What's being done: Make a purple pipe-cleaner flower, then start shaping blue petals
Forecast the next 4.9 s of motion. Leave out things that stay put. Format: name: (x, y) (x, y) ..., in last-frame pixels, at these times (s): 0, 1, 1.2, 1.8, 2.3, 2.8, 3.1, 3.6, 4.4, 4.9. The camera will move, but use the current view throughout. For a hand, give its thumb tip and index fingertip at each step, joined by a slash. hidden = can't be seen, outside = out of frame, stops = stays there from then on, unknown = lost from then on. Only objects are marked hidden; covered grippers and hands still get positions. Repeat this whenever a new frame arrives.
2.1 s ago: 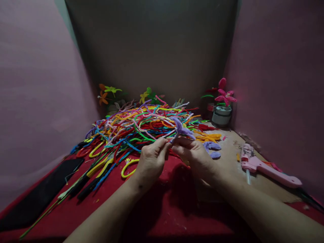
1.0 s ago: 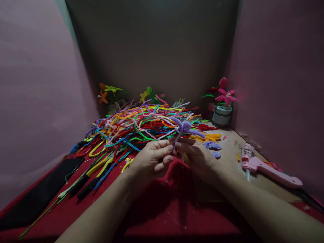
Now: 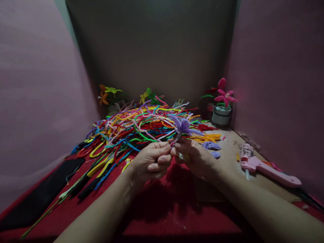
purple pipe-cleaner flower: (181, 129) (181, 131) (181, 131) (182, 130) (181, 127) (188, 128) (184, 127) (186, 129) (184, 128) (183, 131)
left hand: (171, 147)/(175, 153) (176, 151)/(177, 152) (174, 146)/(177, 147) (176, 149)/(175, 152) (173, 143)/(175, 148) (176, 140)/(175, 146) (173, 141)/(171, 147) (175, 143)/(173, 151) (172, 144)/(172, 148) (172, 150)/(174, 154)
right hand: (176, 146)/(171, 144) (176, 144)/(172, 143) (174, 147)/(169, 142) (176, 144)/(172, 140) (176, 143)/(170, 142) (178, 137)/(176, 139) (174, 139)/(173, 142) (179, 138)/(179, 145) (175, 141)/(171, 146) (175, 141)/(173, 145)

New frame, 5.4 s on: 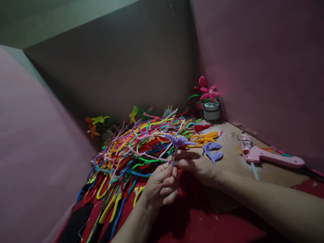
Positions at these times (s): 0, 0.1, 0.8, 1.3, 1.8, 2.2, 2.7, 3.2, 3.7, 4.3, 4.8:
purple pipe-cleaner flower: (178, 143) (179, 142) (178, 143) (185, 148) (179, 146) (178, 142) (178, 144) (178, 144) (180, 144) stops
left hand: (173, 164)/(175, 173) (173, 162)/(178, 170) (175, 164)/(177, 170) (174, 168)/(178, 165) (174, 165)/(176, 171) (176, 162)/(177, 170) (173, 166)/(177, 175) (174, 164)/(176, 170) (174, 164)/(179, 170) (173, 161)/(176, 167) (177, 169)/(179, 163)
right hand: (175, 163)/(172, 165) (177, 159)/(173, 162) (176, 163)/(171, 161) (175, 162)/(174, 162) (175, 161)/(171, 166) (177, 158)/(168, 159) (177, 165)/(169, 161) (173, 164)/(168, 165) (177, 162)/(172, 162) (175, 161)/(170, 163) (177, 159)/(173, 165)

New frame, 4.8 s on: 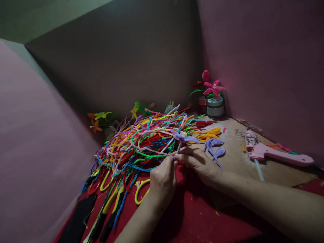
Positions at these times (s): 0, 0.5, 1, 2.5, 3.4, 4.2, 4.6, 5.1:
left hand: (178, 164)/(180, 159) (172, 158)/(173, 163) (174, 164)/(178, 157) (178, 164)/(180, 162) (175, 163)/(176, 156) (177, 161)/(180, 166) (177, 161)/(179, 165) (180, 164)/(182, 160)
right hand: (178, 154)/(174, 160) (176, 156)/(167, 154) (175, 156)/(170, 158) (178, 154)/(173, 159) (177, 154)/(176, 159) (176, 157)/(170, 158) (176, 154)/(171, 154) (177, 154)/(175, 163)

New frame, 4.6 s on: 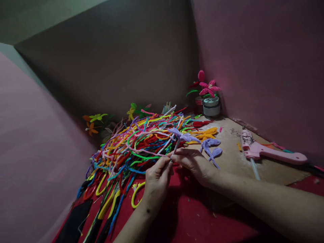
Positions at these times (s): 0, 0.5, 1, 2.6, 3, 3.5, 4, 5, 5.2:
purple pipe-cleaner flower: (180, 138) (180, 137) (182, 136) (176, 156) (161, 158) (171, 169) (172, 169) (168, 180) (170, 182)
small yellowish tape roll: hidden hidden hidden hidden hidden (178, 186) (175, 192) (170, 200) (177, 205)
left hand: (174, 163)/(175, 166) (176, 165)/(179, 161) (174, 165)/(177, 172) (152, 165)/(164, 168) (173, 169)/(172, 168) (178, 183)/(180, 182) (179, 178)/(177, 172) (169, 190)/(165, 202) (171, 194)/(168, 205)
right hand: (172, 156)/(167, 156) (173, 155)/(171, 165) (173, 157)/(164, 159) unknown

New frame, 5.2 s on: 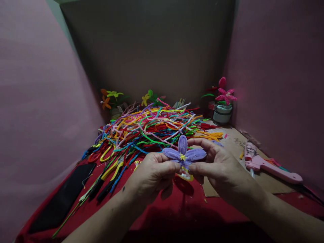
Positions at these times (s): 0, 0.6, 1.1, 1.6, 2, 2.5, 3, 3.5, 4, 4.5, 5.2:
purple pipe-cleaner flower: (183, 157) (187, 157) (189, 158) (193, 164) (192, 160) (193, 161) (193, 163) (191, 163) (189, 155) (190, 154) (192, 154)
small yellowish tape roll: (185, 175) (190, 174) (192, 177) (196, 181) (189, 172) (195, 174) (197, 177) (196, 177) (192, 171) (192, 174) (193, 175)
left hand: (181, 167)/(178, 174) (186, 167)/(186, 173) (191, 168)/(191, 174) (191, 178)/(184, 181) (191, 167)/(189, 174) (189, 158)/(192, 166) (186, 152)/(187, 151) (193, 147)/(189, 151) (186, 166)/(186, 168) (186, 164)/(186, 166) (179, 153)/(182, 166)
right hand: (188, 168)/(185, 146) (192, 169)/(186, 150) (192, 169)/(188, 150) (199, 178)/(190, 159) (195, 171)/(190, 158) (199, 157)/(195, 160) (198, 161)/(191, 158) (196, 168)/(198, 164) (206, 166)/(200, 161) (190, 165)/(190, 166) (190, 161)/(192, 168)

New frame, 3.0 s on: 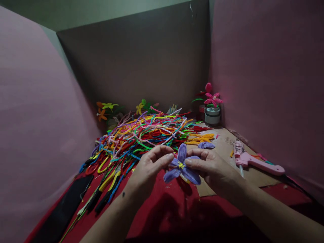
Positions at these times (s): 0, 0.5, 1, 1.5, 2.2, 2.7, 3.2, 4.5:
purple pipe-cleaner flower: (181, 165) (180, 165) (177, 158) (178, 157) (180, 157) (180, 160) (178, 160) (184, 133)
small yellowish tape roll: (185, 178) (184, 178) (181, 172) (181, 175) (182, 176) (183, 177) (181, 178) (178, 160)
left hand: (174, 156)/(176, 155) (180, 150)/(178, 155) (175, 169)/(176, 170) (175, 167)/(175, 169) (168, 157)/(173, 169) (169, 154)/(172, 161) (175, 139)/(175, 141) (180, 156)/(181, 149)
right hand: (184, 163)/(179, 160) (184, 169)/(186, 165) (192, 166)/(186, 162) (178, 167)/(179, 168) (179, 163)/(181, 169) (181, 167)/(177, 167) (178, 166)/(178, 170) (181, 140)/(183, 146)

